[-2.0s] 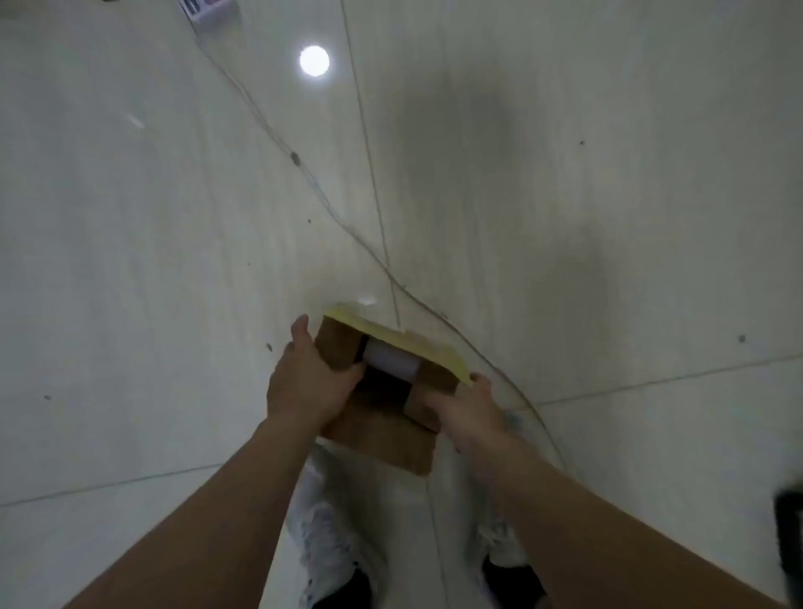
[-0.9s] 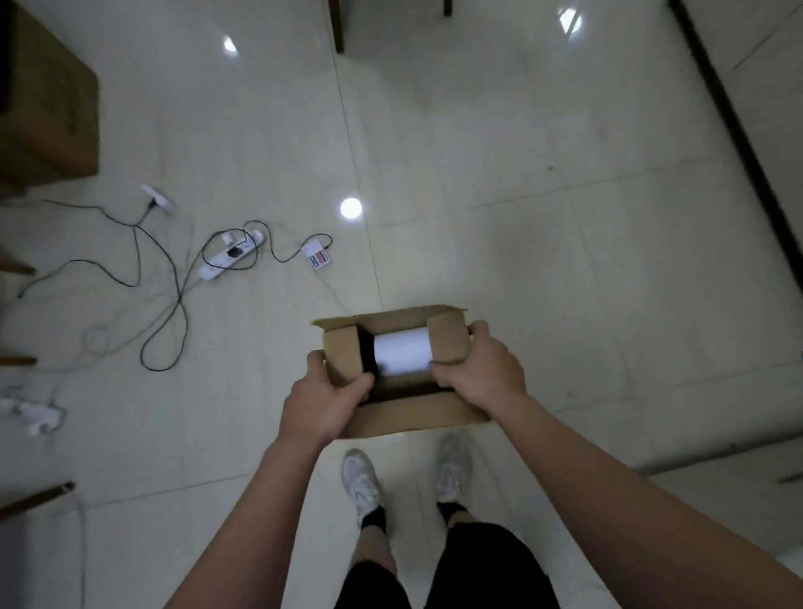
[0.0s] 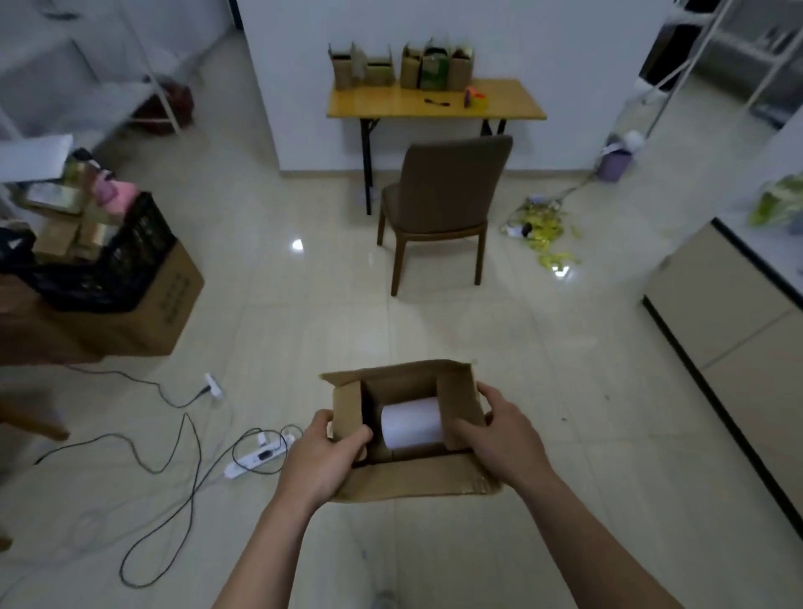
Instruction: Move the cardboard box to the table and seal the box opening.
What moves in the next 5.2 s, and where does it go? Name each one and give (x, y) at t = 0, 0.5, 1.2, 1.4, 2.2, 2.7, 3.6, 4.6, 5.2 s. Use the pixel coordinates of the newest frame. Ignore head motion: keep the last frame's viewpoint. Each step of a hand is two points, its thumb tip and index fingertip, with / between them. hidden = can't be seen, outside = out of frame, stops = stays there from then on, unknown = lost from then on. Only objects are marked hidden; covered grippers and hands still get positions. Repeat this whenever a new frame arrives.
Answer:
brown cardboard box: (408, 429) (398, 287) (363, 179) (348, 160) (291, 88) (287, 68) (337, 33) (367, 32) (383, 52)
left hand: (367, 428)/(351, 422) (370, 272)/(345, 277) (345, 169)/(332, 176) (327, 157)/(313, 164) (275, 77)/(260, 83) (271, 56)/(263, 60) (324, 15)/(321, 30) (357, 18)/(354, 35) (375, 43)/(370, 53)
right hand: (450, 416)/(474, 378) (439, 277)/(450, 260) (390, 168)/(397, 164) (373, 147)/(378, 142) (314, 81)/(320, 84) (307, 61)/(314, 64) (354, 32)/(361, 33) (381, 27)/(388, 31) (397, 47)/(404, 52)

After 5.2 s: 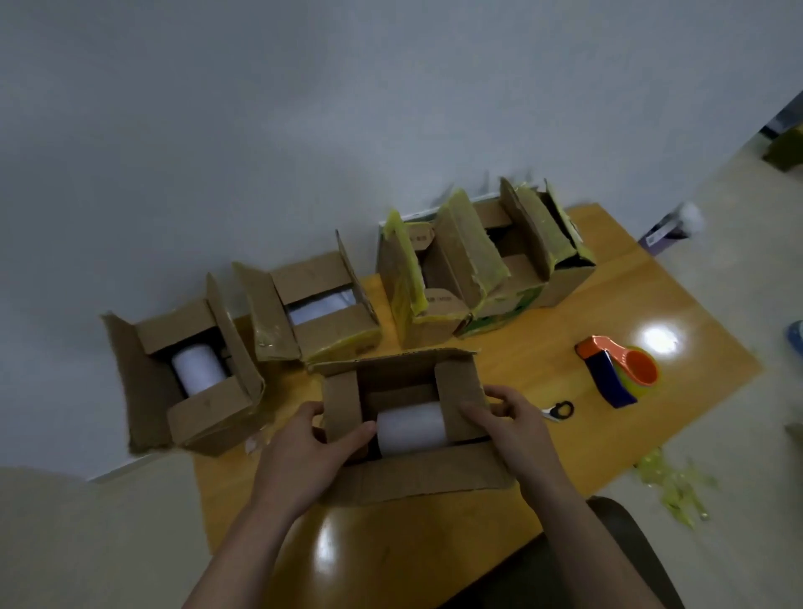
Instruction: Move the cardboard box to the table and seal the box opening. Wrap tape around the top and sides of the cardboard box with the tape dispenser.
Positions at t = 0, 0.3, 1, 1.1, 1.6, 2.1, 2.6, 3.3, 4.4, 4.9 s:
brown cardboard box: (408, 427) (416, 421) (451, 405) (456, 410) (525, 448) (549, 443) (565, 443) (547, 440) (553, 448) (555, 446)
blue and orange tape dispenser: (619, 370) (619, 370) (619, 370) (619, 370) (619, 370) (619, 370) (619, 370) (619, 370) (613, 365) (619, 392)
black-handled scissors: (553, 412) (553, 412) (553, 412) (553, 412) (553, 412) (580, 423) (565, 370) (672, 473) stops
left hand: (373, 423)/(334, 400) (400, 415)/(356, 411) (447, 402)/(410, 417) (452, 412)/(411, 426) (525, 460)/(484, 477) (546, 456)/(498, 434) (590, 481)/(549, 460) (545, 434)/(515, 405) (576, 452)/(534, 399) (556, 439)/(532, 423)
right hand: (465, 399)/(477, 385) (469, 374)/(477, 366) (492, 380)/(482, 354) (497, 389)/(489, 359) (576, 416)/(558, 407) (564, 432)/(558, 413) (561, 370)/(557, 354) (573, 403)/(590, 362) (618, 386)/(627, 380) (650, 401)/(644, 410)

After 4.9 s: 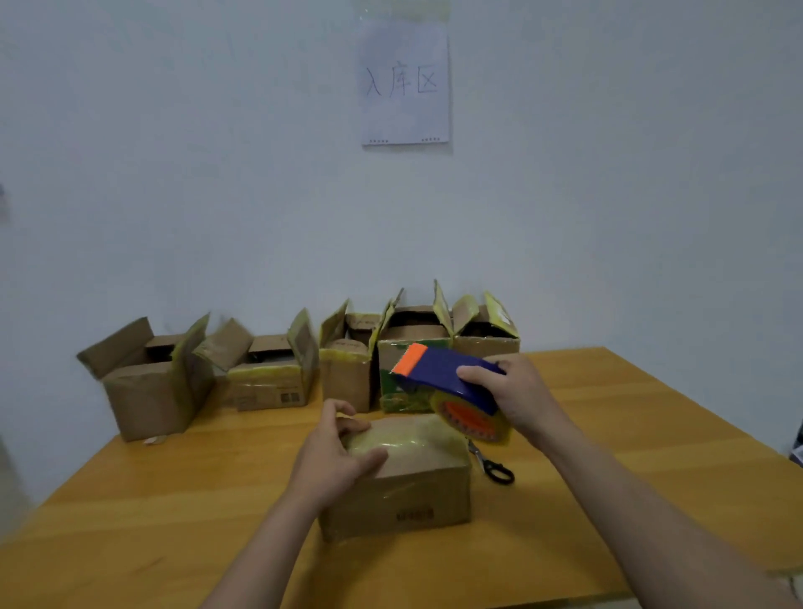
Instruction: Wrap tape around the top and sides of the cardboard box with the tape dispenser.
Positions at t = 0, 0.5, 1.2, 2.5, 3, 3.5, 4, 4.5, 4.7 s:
brown cardboard box: (398, 477) (409, 490) stops
blue and orange tape dispenser: (454, 387) (420, 416) (417, 415) (417, 410) (426, 414) stops
left hand: (389, 453)/(358, 416) (329, 380)/(347, 401) (356, 417)/(362, 419) (334, 411)/(338, 411) (335, 430)/(336, 434) (338, 432)/(337, 441) (342, 422)/(341, 434) (348, 418)/(345, 427) (349, 422)/(344, 428)
right hand: (456, 368)/(464, 392) (417, 376)/(427, 412) (441, 376)/(423, 395) (438, 376)/(425, 388) (437, 370)/(434, 392) (439, 368)/(426, 383) (441, 375)/(427, 389) stops

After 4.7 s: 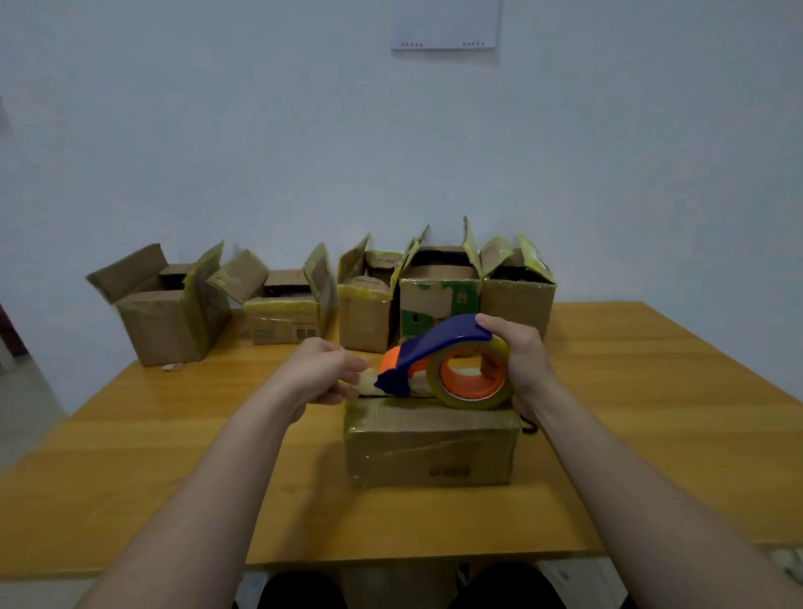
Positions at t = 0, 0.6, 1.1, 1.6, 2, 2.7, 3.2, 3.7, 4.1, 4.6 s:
brown cardboard box: (430, 434) (430, 434) (432, 435) (431, 438) (432, 437) (422, 438) (422, 437) (416, 437) (404, 428) (411, 423)
blue and orange tape dispenser: (454, 360) (449, 360) (448, 362) (446, 364) (446, 364) (444, 368) (468, 369) (459, 366) (456, 361) (496, 365)
left hand: (369, 360)/(364, 366) (358, 379)/(356, 390) (361, 380)/(355, 388) (372, 381)/(340, 399) (367, 361)/(365, 367) (365, 361)/(358, 368) (370, 362)/(369, 368) (422, 445)/(390, 361) (404, 431)/(385, 355) (432, 436)/(403, 357)
right hand: (478, 314)/(459, 327) (467, 311)/(453, 330) (469, 313)/(454, 333) (461, 314)/(452, 343) (459, 315)/(449, 342) (431, 317)/(437, 337) (451, 319)/(459, 341) (443, 311)/(452, 341) (443, 310)/(454, 339) (479, 312)/(497, 342)

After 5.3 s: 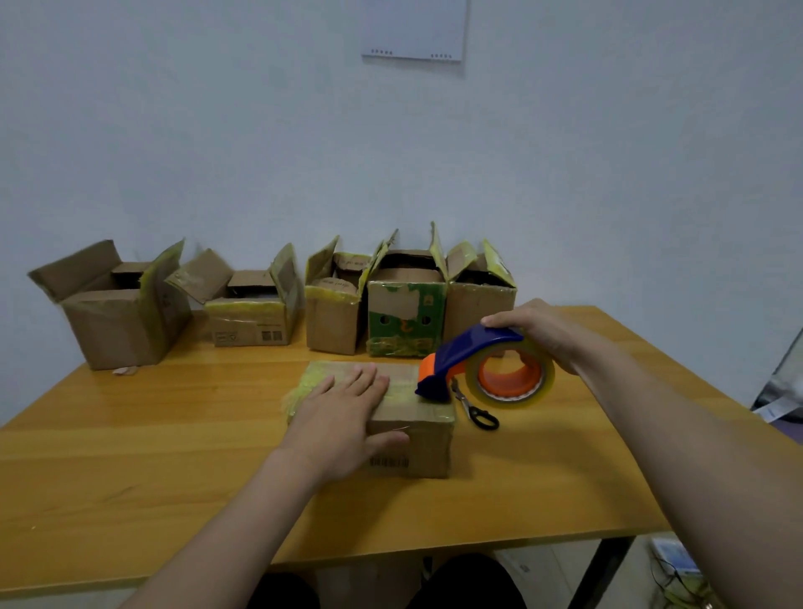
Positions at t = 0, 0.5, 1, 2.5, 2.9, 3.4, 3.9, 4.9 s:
blue and orange tape dispenser: (492, 362) (491, 364) (529, 364) (536, 373) (483, 322) (426, 333) (425, 335) (446, 332)
left hand: (412, 427)/(390, 363) (446, 427)/(415, 359) (443, 430)/(415, 362) (467, 431)/(450, 362) (468, 426)/(450, 360) (382, 397)/(369, 366) (324, 370)/(314, 374) (463, 441)/(406, 392)
right hand: (479, 316)/(487, 341) (476, 318)/(487, 342) (517, 316)/(522, 338) (509, 354)/(544, 361) (499, 286)/(495, 327) (449, 306)/(433, 333) (454, 315)/(439, 329) (475, 302)/(453, 326)

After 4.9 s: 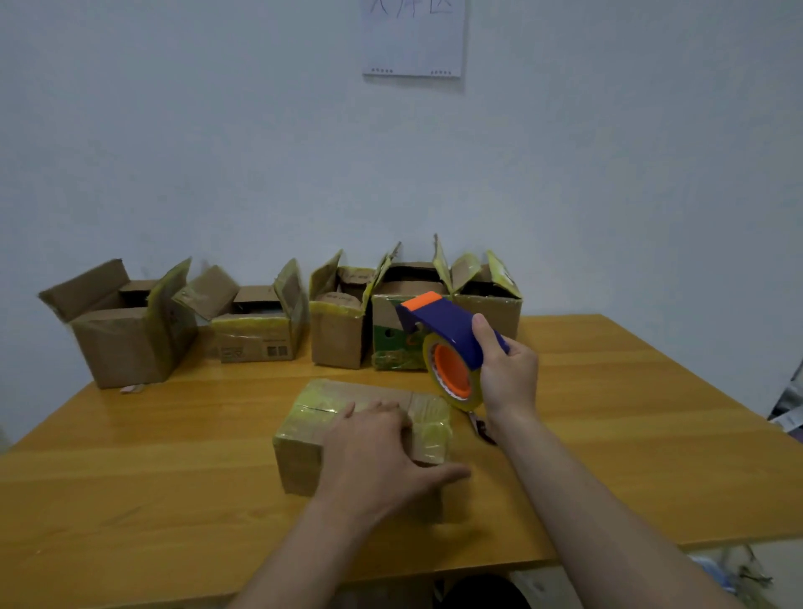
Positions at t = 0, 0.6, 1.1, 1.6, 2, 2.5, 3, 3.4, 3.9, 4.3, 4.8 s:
brown cardboard box: (366, 448) (395, 418) stops
blue and orange tape dispenser: (450, 347) (456, 362) (457, 360) (464, 374) (485, 383) (490, 396) (483, 397) (481, 399) (480, 400) (500, 401) (517, 405)
left hand: (470, 460)/(412, 408) (403, 434)/(413, 409) (384, 340)/(400, 359) (382, 370)/(387, 375) (370, 387)/(368, 393) (368, 412)/(363, 415) (363, 413)/(358, 416) (350, 411)/(342, 404) (393, 393)/(398, 371) stops
right hand: (479, 316)/(458, 340) (481, 324)/(463, 348) (487, 326)/(464, 349) (481, 334)/(465, 363) (491, 339)/(481, 364) (481, 351)/(479, 373) (475, 351)/(472, 375) (469, 354)/(474, 384) (466, 358)/(476, 387) (489, 361)/(495, 385) (515, 364)/(508, 384)

